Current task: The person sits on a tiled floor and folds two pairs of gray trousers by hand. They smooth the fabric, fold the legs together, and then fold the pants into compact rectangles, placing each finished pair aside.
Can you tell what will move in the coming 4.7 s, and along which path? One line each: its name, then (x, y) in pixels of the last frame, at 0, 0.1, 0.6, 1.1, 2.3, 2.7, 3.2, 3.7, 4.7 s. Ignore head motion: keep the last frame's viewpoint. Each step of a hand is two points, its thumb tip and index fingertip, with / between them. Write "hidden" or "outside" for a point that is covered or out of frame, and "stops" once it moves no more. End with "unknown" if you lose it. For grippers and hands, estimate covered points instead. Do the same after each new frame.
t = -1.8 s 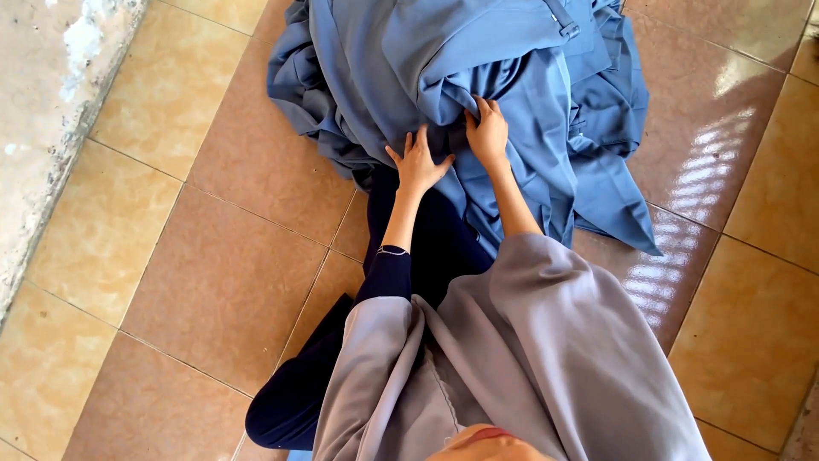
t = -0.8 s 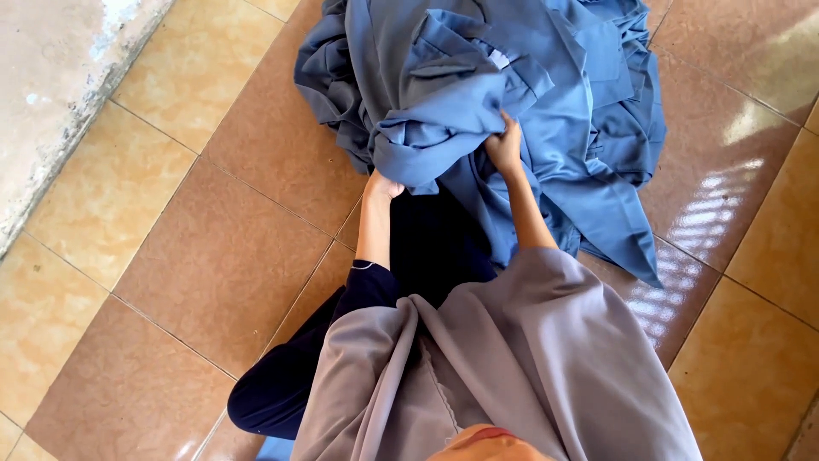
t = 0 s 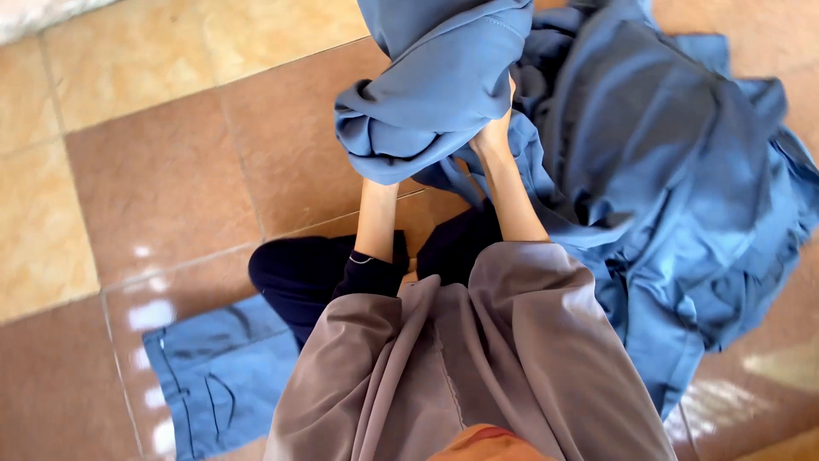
blue-gray trousers: (435, 83) (390, 91) (360, 152) (362, 152) (368, 169) (379, 173) (288, 147) (313, 179) (309, 149)
left hand: (369, 137)/(355, 119) (337, 148)/(322, 133) (317, 211)/(311, 201) (298, 208)/(286, 184) (305, 207)/(283, 178) (306, 189)/(302, 191) (223, 190)/(223, 191) (281, 153)/(260, 150) (210, 99)/(200, 83)
right hand: (469, 102)/(478, 79) (433, 102)/(437, 79) (410, 197)/(410, 164) (421, 170)/(429, 160) (421, 158)/(424, 152) (443, 157)/(445, 147) (337, 88)/(331, 92) (296, 154)/(273, 145) (377, 196)/(364, 190)

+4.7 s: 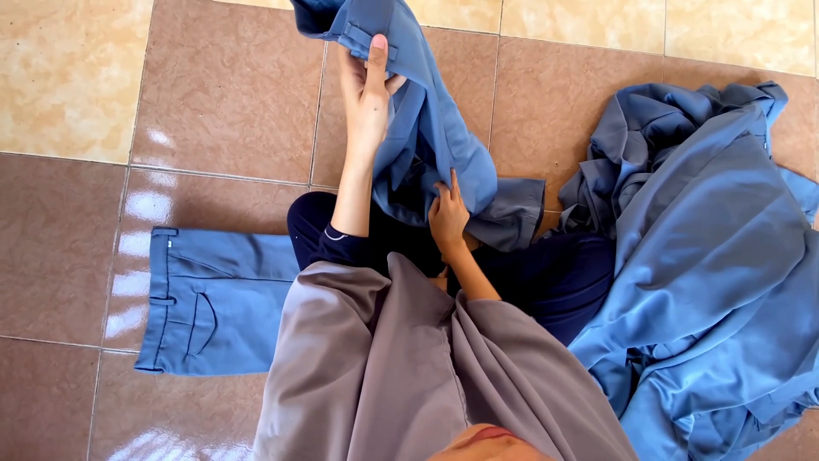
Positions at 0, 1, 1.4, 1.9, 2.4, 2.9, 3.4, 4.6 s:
blue-gray trousers: (425, 128) (426, 110) (421, 137) (421, 132) (410, 129) (408, 150) (508, 68) (464, 131)
left hand: (378, 41)/(372, 21) (353, 44)/(334, 14) (363, 45)/(352, 24) (347, 45)/(333, 23) (300, 37)/(281, 13) (262, 52)/(275, 44) (275, 61)/(273, 33) (455, 197)/(458, 184)
right hand: (446, 196)/(436, 185) (525, 147)/(527, 141) (429, 203)/(419, 205) (392, 204)/(408, 197) (453, 191)/(458, 190) (527, 176)/(531, 184) (699, 136)/(755, 141) (481, 181)/(480, 181)

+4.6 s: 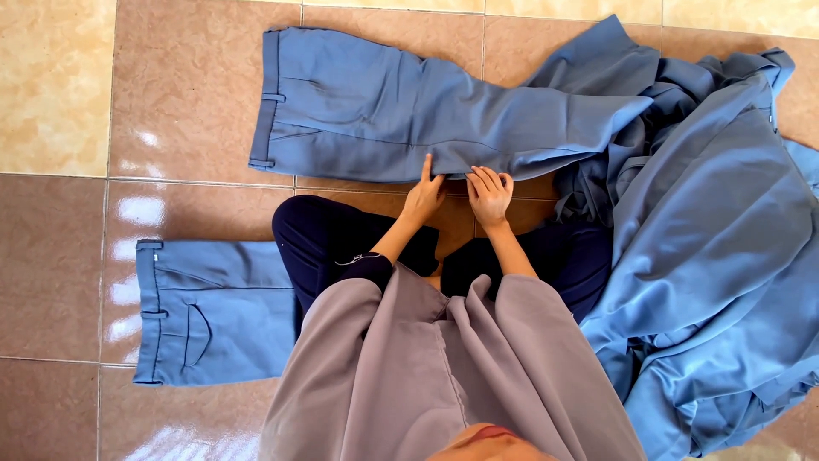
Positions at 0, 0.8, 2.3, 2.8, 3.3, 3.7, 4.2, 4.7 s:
blue-gray trousers: (448, 122) (399, 122) (382, 115) (387, 114) (324, 119) (319, 123) stops
left hand: (443, 189)/(446, 176) (326, 93)/(316, 78) (322, 161)/(299, 152) (392, 174)/(375, 141) (337, 161)/(315, 130) (401, 183)/(374, 145) (368, 176)/(362, 150) (375, 173)/(370, 142)
right hand: (468, 174)/(467, 174) (464, 168)/(466, 163) (490, 179)/(491, 174) (500, 186)/(509, 155) (494, 174)/(508, 156) (486, 140)/(493, 128) (436, 162)/(433, 143) (507, 168)/(527, 154)

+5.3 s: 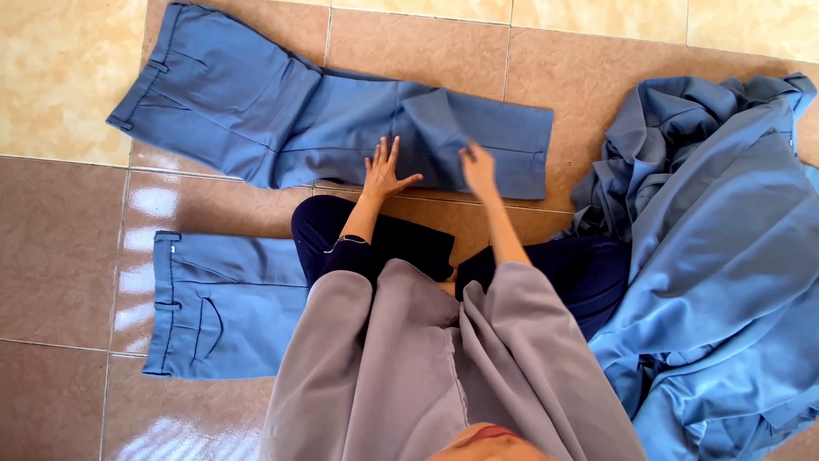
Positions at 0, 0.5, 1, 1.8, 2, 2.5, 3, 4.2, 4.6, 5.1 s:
blue-gray trousers: (333, 124) (341, 123) (341, 124) (395, 124) (394, 123) (361, 120) (343, 117) (482, 147) (464, 144) (464, 145)
left hand: (424, 179)/(398, 137) (414, 184)/(396, 144) (410, 178)/(384, 143) (407, 178)/(385, 148) (416, 183)/(393, 153) (412, 153)/(415, 160) (386, 151)/(378, 134) (397, 162)/(381, 142) (407, 166)/(376, 145) (403, 153)/(395, 144)
right hand: (462, 148)/(462, 140) (539, 187)/(542, 179) (535, 181)/(553, 189) (643, 155)/(650, 166) (578, 150)/(587, 154) (447, 176)/(449, 170) (418, 187)/(418, 173) (643, 157)/(655, 151) (499, 197)/(501, 176) (506, 182)/(510, 177)

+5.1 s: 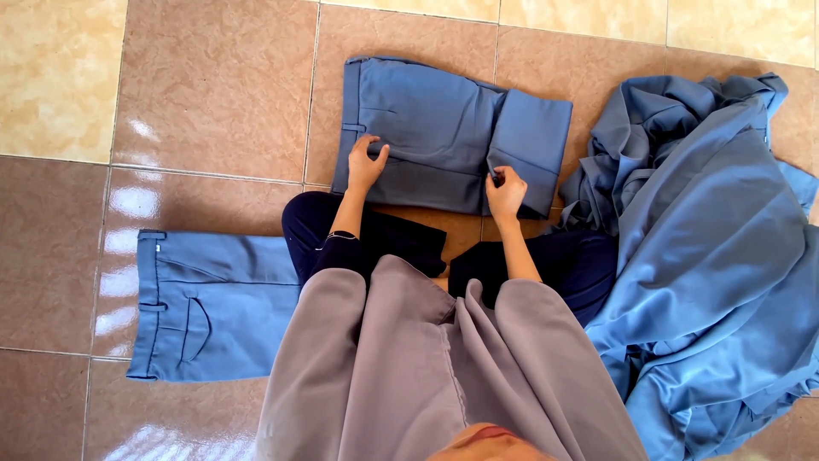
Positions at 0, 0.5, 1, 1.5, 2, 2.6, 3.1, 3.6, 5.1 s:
blue-gray trousers: (448, 138) (426, 136) (412, 136) (416, 135) (439, 122) (438, 123) (438, 126) (436, 124) (519, 94)
left hand: (388, 147)/(380, 138) (391, 143)/(388, 142) (341, 137)/(324, 129) (416, 193)/(405, 192) (393, 167)/(383, 150) (398, 166)/(377, 151) (397, 170)/(383, 162) (403, 162)/(390, 159) (476, 170)/(481, 164)
right hand: (490, 175)/(494, 170) (386, 177)/(385, 169) (413, 173)/(411, 160) (471, 175)/(477, 172) (471, 180)/(475, 177) (476, 184)/(485, 174) (465, 188)/(477, 177) (477, 183)/(482, 173) (480, 126)/(488, 93)

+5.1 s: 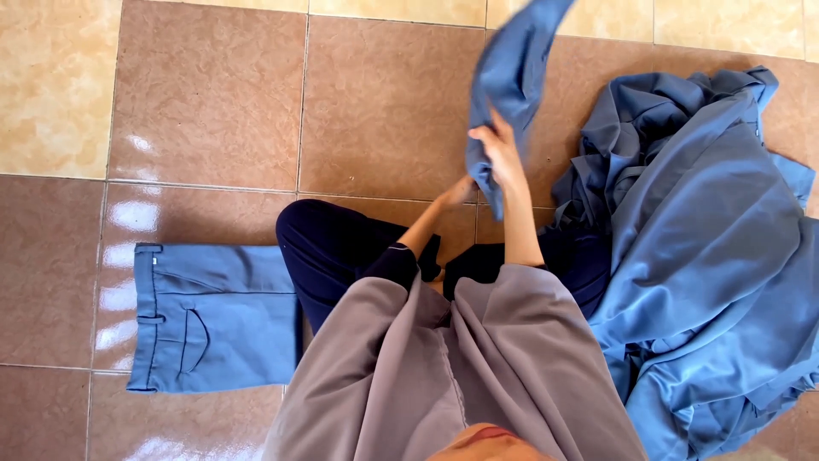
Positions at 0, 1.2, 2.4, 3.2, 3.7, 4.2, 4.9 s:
blue-gray trousers: (509, 96) (450, 141) (436, 140) (442, 162) (442, 165) (429, 163) (163, 271)
left hand: (471, 172)/(476, 166) (397, 182)/(387, 177) (374, 161)/(365, 161) (397, 178)/(387, 167) (398, 163)/(384, 158) (362, 148)/(364, 148) (97, 370)/(104, 368)
right hand: (471, 129)/(478, 96) (492, 191)/(510, 177) (499, 156)/(504, 152) (480, 197)/(487, 185) (489, 168)/(496, 174) (501, 142)/(500, 139) (233, 182)/(234, 170)

